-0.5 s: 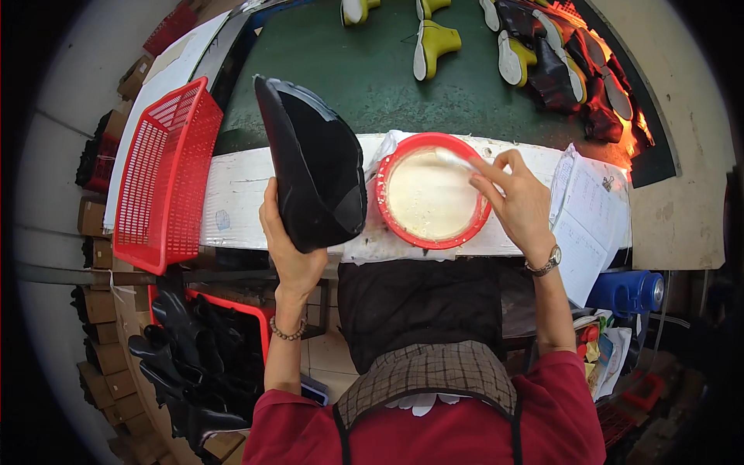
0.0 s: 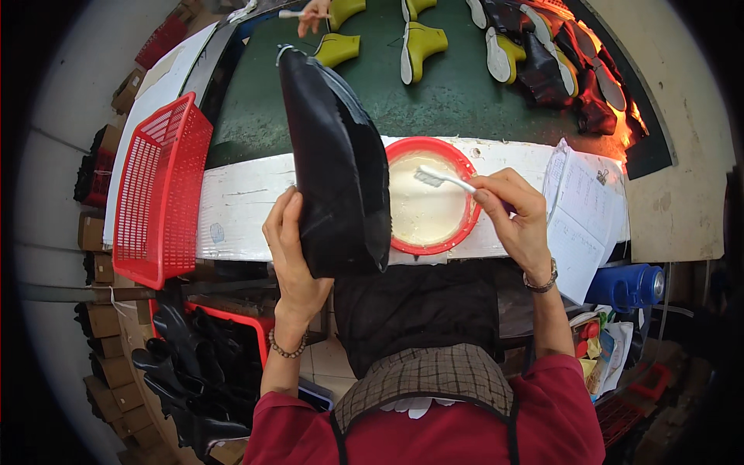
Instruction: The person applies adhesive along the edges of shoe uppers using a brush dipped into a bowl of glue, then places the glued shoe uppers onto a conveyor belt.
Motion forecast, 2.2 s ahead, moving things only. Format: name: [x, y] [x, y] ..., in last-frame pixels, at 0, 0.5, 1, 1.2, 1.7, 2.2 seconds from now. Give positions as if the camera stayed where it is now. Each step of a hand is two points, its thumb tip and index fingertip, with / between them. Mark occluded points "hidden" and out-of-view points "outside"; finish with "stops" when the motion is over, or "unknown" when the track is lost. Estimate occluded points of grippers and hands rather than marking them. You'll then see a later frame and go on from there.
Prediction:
black leather shoe upper: [337, 174] [346, 171] [340, 189] [361, 200] [375, 219] [365, 186]
white and purple toothbrush: [457, 183] [442, 199] [507, 139] [459, 151] [503, 118] [475, 169]
left hand: [335, 242]/[290, 194] [350, 247]/[290, 201] [352, 271]/[320, 221] [355, 290]/[356, 264] [345, 305]/[349, 270] [351, 253]/[322, 205]
right hand: [477, 195]/[473, 183] [459, 197]/[457, 182] [477, 146]/[457, 143] [472, 131]/[428, 157] [493, 111]/[448, 136] [492, 179]/[488, 164]

